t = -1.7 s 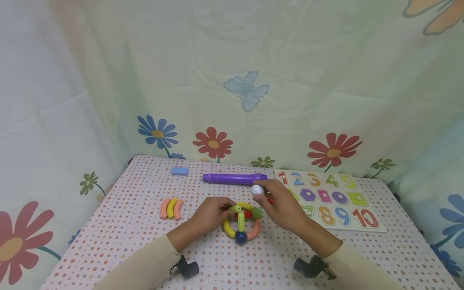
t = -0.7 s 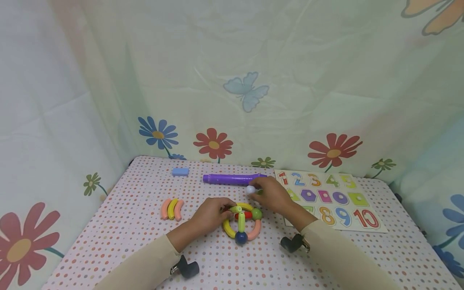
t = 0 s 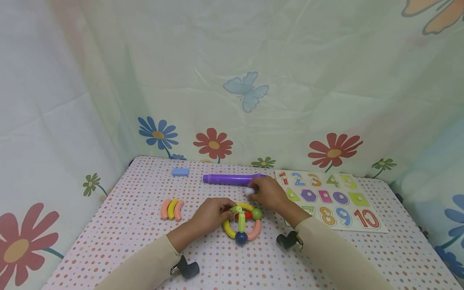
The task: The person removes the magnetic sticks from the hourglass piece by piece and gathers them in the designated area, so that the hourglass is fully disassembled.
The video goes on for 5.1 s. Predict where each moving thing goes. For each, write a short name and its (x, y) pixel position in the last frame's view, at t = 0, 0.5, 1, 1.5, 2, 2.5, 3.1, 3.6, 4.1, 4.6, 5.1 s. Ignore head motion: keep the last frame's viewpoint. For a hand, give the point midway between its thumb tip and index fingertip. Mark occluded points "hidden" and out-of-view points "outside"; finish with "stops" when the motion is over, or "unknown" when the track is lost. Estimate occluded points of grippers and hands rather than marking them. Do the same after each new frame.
red straight magnetic stick: (248, 215) (248, 215) (248, 215) (247, 215) (253, 210) (254, 208) (270, 204) (297, 211) (321, 219) (337, 232) (340, 245)
right hand: (258, 193) (262, 193) (258, 215) (256, 216) (262, 215) (264, 213) (279, 205) (304, 215) (328, 222) (342, 233) (345, 247)

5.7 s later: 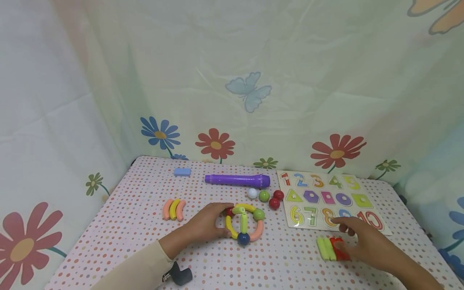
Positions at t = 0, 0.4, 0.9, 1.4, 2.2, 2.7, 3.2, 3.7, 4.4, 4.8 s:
lime straight magnetic stick: (244, 223) (244, 223) (244, 223) (243, 223) (242, 223) (261, 219) (298, 219) (332, 227) (354, 240) (353, 246)
right hand: (341, 234) (304, 219) (265, 223) (254, 223) (252, 223) (270, 219) (306, 220) (339, 228) (360, 241) (359, 248)

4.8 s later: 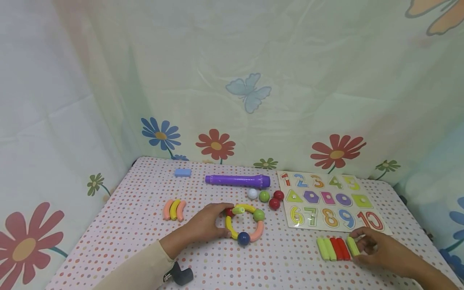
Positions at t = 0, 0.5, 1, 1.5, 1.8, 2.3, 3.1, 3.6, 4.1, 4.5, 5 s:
lime straight magnetic stick: (239, 210) (239, 210) (239, 210) (239, 210) (239, 209) (241, 211) (301, 211) (341, 222) (362, 238) (361, 246) (358, 248)
left hand: (243, 219) (243, 219) (243, 219) (242, 211) stops
right hand: (360, 248) (351, 238) (296, 215) (256, 209) (249, 212) (253, 214) (313, 214) (356, 226) (379, 246) (376, 254) (373, 255)

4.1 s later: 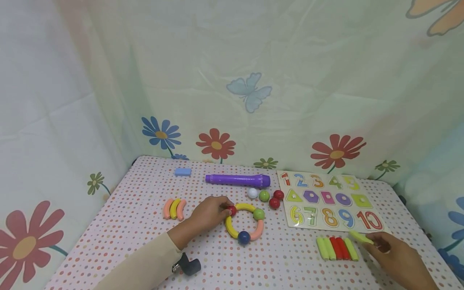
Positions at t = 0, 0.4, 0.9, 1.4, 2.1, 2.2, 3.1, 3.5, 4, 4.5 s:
lime straight magnetic stick: (361, 238) (360, 245) (357, 248) stops
red magnetic ball: (232, 211) (232, 211) (232, 211) (231, 212) (230, 216) (230, 216) (226, 200) (224, 190) stops
dark blue magnetic ball: (244, 238) (244, 238) (244, 238) (245, 239) (253, 239) stops
left hand: (242, 210) (242, 209) (242, 210) (241, 212) (242, 217) (241, 218) (237, 202) (235, 192) (231, 191) (230, 191)
right hand: (378, 246) (376, 254) (372, 255) (334, 229) (271, 223) (266, 223) (262, 224) (262, 224) (262, 223) (266, 226)

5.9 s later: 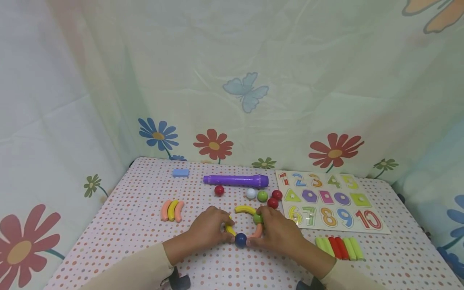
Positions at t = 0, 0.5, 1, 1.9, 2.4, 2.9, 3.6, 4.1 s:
yellow curved magnetic stick: (231, 230) (229, 231) (219, 221) (192, 213) (184, 211) (183, 212) stops
dark blue magnetic ball: (241, 240) (241, 240) (241, 240) (241, 240) (241, 240) (241, 240) (229, 235) (230, 236)
pink curved magnetic stick: (257, 233) (257, 232) (256, 234) (256, 233) (256, 233) (256, 234) (245, 240) (244, 240)
left hand: (244, 232) (244, 232) (233, 222) (206, 213) (198, 212) (198, 212) (241, 235) (244, 239)

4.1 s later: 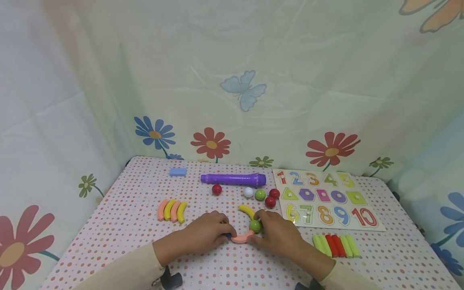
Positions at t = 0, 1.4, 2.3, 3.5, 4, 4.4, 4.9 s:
dark blue magnetic ball: (228, 235) (207, 193) stops
pink curved magnetic stick: (242, 238) (242, 238) (242, 238) (231, 232) (232, 230) (230, 231) (228, 230)
green magnetic ball: (255, 226) (255, 226) (255, 226) (243, 237) stops
yellow curved magnetic stick: (247, 210) (247, 210) (248, 211) (252, 234) stops
left hand: (242, 238) (218, 193) (216, 189) (241, 232) stops
right hand: (261, 231) (261, 231) (262, 232) (255, 239) stops

